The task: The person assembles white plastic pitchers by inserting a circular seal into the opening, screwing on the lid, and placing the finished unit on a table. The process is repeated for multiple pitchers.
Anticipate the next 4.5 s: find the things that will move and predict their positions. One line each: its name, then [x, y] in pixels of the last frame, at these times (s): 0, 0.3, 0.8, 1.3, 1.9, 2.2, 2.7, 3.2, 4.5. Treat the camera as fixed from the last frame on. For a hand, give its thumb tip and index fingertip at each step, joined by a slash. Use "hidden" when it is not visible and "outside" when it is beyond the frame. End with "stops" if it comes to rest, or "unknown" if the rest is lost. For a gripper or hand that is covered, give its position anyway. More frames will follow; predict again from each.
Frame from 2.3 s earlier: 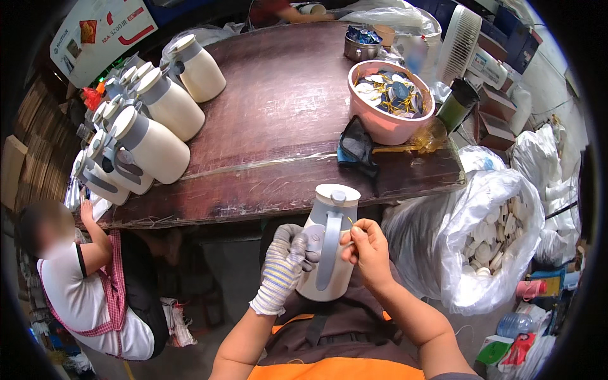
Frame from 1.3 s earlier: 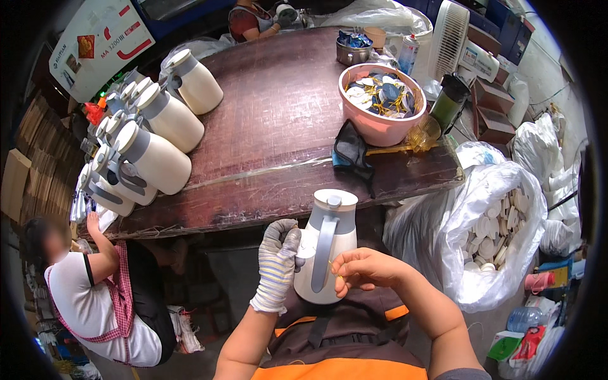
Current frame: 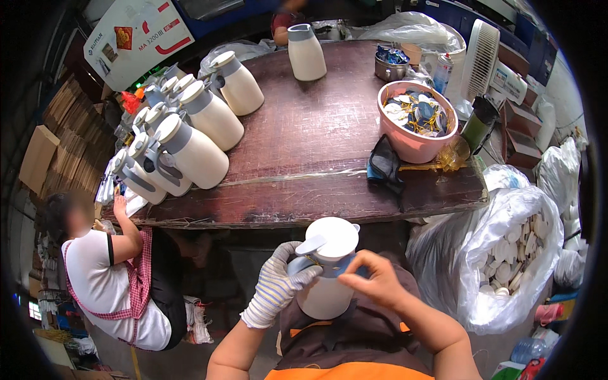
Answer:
white pitcher with grey handle: [326, 271] [325, 271] [280, 259] [213, 160] [227, 127] [235, 125] stops
white pitcher with grey handle: [306, 53] [306, 53] [306, 53] [306, 53] [306, 77] [301, 153] [380, 262] [374, 266] [332, 268]
white screw lid: hidden hidden hidden hidden hidden hidden hidden [498, 252] [398, 251]
round tag with gold string: [350, 265] [342, 288] [237, 264] [206, 167] [212, 132] [211, 127] stops
left hand: [319, 268]/[307, 245] [313, 267]/[300, 249] [238, 248]/[236, 230] [193, 165]/[185, 160] [206, 140]/[192, 135] [267, 193]/[247, 167] [346, 256]/[348, 241] [343, 266]/[348, 251] [370, 295]/[368, 274]
right hand: [342, 280]/[350, 277] [339, 302]/[346, 297] [347, 293]/[348, 261] [331, 182]/[332, 158] [320, 81]/[328, 75] [344, 204]/[354, 181] [486, 257]/[497, 252] [506, 248]/[511, 249] [388, 267]/[397, 228]

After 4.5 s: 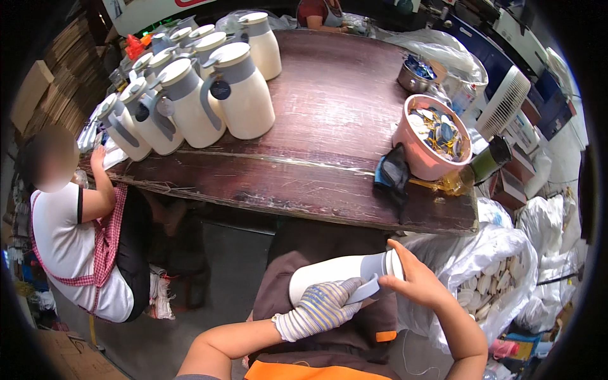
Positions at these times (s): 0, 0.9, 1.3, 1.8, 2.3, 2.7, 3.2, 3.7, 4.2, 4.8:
white pitcher with grey handle: [337, 277] [337, 289] [333, 287] [323, 291] [317, 288] [319, 291] [352, 285] [350, 253] [350, 255] [348, 259]
white screw lid: [393, 265] [418, 273] [398, 281] [378, 286] [373, 281] [375, 289] [383, 252] [374, 199] [374, 202] [370, 207]
round tag with gold string: hidden hidden hidden hidden hidden hidden hidden hidden [444, 122] [422, 167]
left hand: [358, 304]/[359, 282] [313, 312]/[322, 294] [319, 310]/[327, 293] [314, 285]/[315, 268] [328, 258]/[330, 250] [325, 264]/[325, 248] [358, 300]/[357, 296] [360, 259]/[360, 260] [359, 254]/[360, 254] [331, 232]/[351, 249]
right hand: [382, 279]/[394, 241] [433, 260]/[411, 249] [371, 305]/[374, 264] [348, 316]/[341, 295] [351, 302]/[344, 276] [355, 327]/[343, 285] [354, 268]/[354, 234] [438, 131]/[439, 119] [448, 123]/[447, 117] [428, 162]/[426, 158]

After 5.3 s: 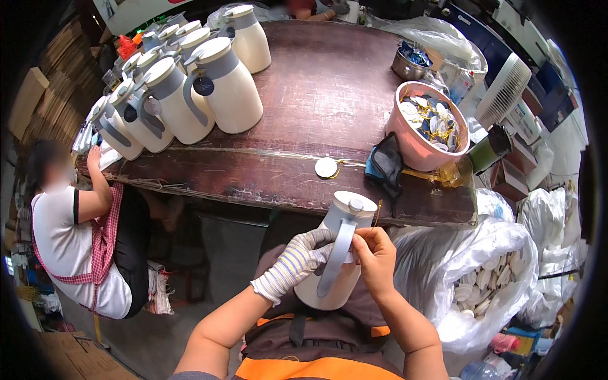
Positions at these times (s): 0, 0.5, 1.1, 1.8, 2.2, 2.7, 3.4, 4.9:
white pitcher with grey handle: [334, 255] [338, 255] [319, 263] [171, 139] [174, 129] stops
white pitcher with grey handle: hidden [336, 21] [336, 21] [350, 123] [353, 138] [338, 271] [360, 277] [327, 281]
white screw lid: [354, 202] [358, 204] [331, 215] [144, 109] [146, 97] stops
white screw lid: hidden hidden hidden hidden hidden hidden [477, 271] [362, 268]
round tag with gold string: [346, 255] [338, 249] [368, 248] [169, 145] hidden hidden hidden hidden
left hand: [337, 247]/[340, 240] [320, 248]/[329, 238] [306, 257]/[305, 256] [177, 153]/[173, 152] [197, 174]/[176, 157] [292, 250]/[299, 233] [332, 273]/[336, 255] [327, 260]/[331, 243]
right hand: [356, 236]/[356, 234] [339, 255]/[332, 228] [363, 256]/[369, 253] [358, 100]/[372, 84] [403, 161]/[414, 142] [470, 265]/[476, 261] [486, 276]/[486, 260] [349, 281]/[353, 248]

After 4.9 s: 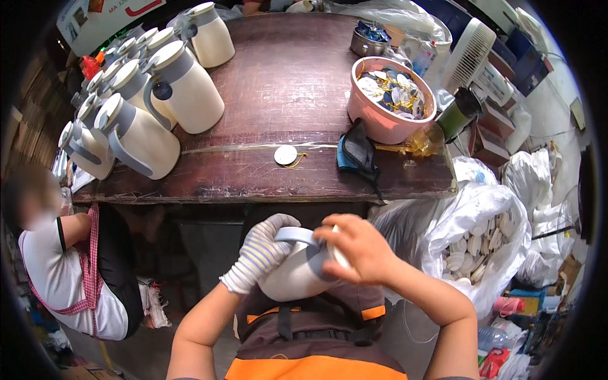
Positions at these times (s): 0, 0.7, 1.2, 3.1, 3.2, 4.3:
white pitcher with grey handle: [298, 266] [310, 267] [255, 248] [293, 239] [294, 241] [171, 136]
white screw lid: [337, 249] [343, 234] [228, 201] [284, 185] [286, 186] [143, 104]
round tag with gold string: [285, 155] [285, 155] [275, 176] [317, 199] [328, 187] hidden
left hand: [301, 245]/[303, 228] [304, 271]/[306, 264] [238, 262]/[252, 266] [276, 241]/[288, 229] [276, 240]/[287, 230] [177, 167]/[169, 163]
right hand: [327, 264]/[324, 229] [323, 253]/[319, 214] [284, 199]/[283, 168] [318, 208]/[325, 204] [327, 195]/[334, 192] [314, 269]/[311, 260]

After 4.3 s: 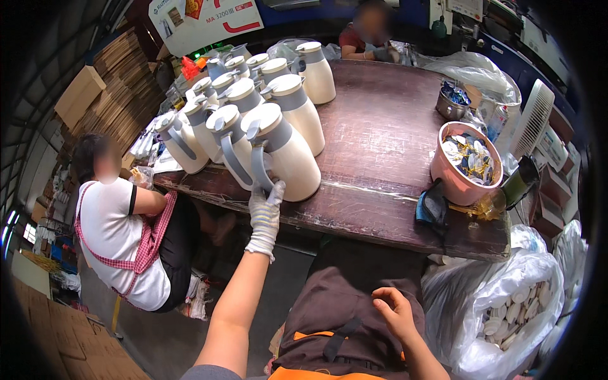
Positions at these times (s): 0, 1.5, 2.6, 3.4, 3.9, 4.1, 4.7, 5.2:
white pitcher with grey handle: [283, 155] [287, 111] [282, 109] stops
white pitcher with grey handle: hidden hidden hidden hidden [379, 52] [379, 52] [407, 140] [401, 144]
white screw lid: [261, 119] [274, 79] [268, 78] stops
left hand: [283, 183]/[274, 177] [323, 158]/[302, 140] [316, 158]/[315, 155] [317, 160]/[315, 158] [330, 168]/[328, 167] stops
right hand: [375, 303]/[376, 294] [364, 293]/[364, 289] [391, 279]/[385, 286] [390, 278]/[385, 287] [389, 278]/[387, 289] [386, 279]/[385, 291] [401, 117]/[419, 105] [399, 141]/[418, 130]

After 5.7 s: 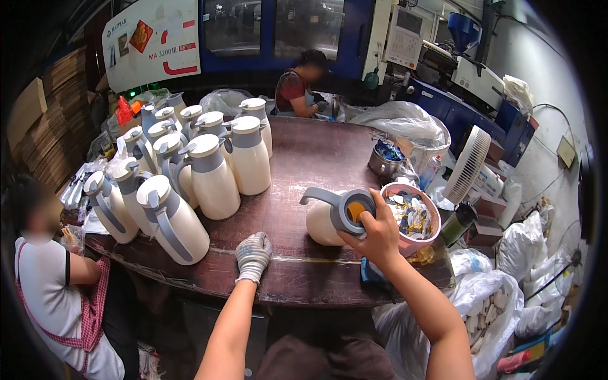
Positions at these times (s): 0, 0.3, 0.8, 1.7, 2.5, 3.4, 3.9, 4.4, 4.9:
white pitcher with grey handle: [335, 218] [335, 219] [328, 218] [338, 350] [348, 352] [349, 352] [344, 356] [343, 357] [317, 364]
white screw lid: hidden hidden hidden hidden hidden [464, 326] [386, 329] [379, 335] [356, 366]
left hand: [266, 239]/[263, 237] [266, 239]/[263, 237] [265, 238]/[262, 237] [344, 341]/[343, 325] [347, 347]/[348, 337] [346, 347]/[349, 339] [346, 353]/[346, 345] [346, 355]/[347, 344] [330, 331]/[331, 322]
right hand: [344, 232]/[363, 217] [344, 237]/[363, 222] [340, 246]/[355, 231] [364, 342]/[369, 327] [449, 336]/[456, 338] [460, 324]/[468, 324] [375, 339]/[397, 312] [371, 349]/[372, 323] outside/[342, 360]

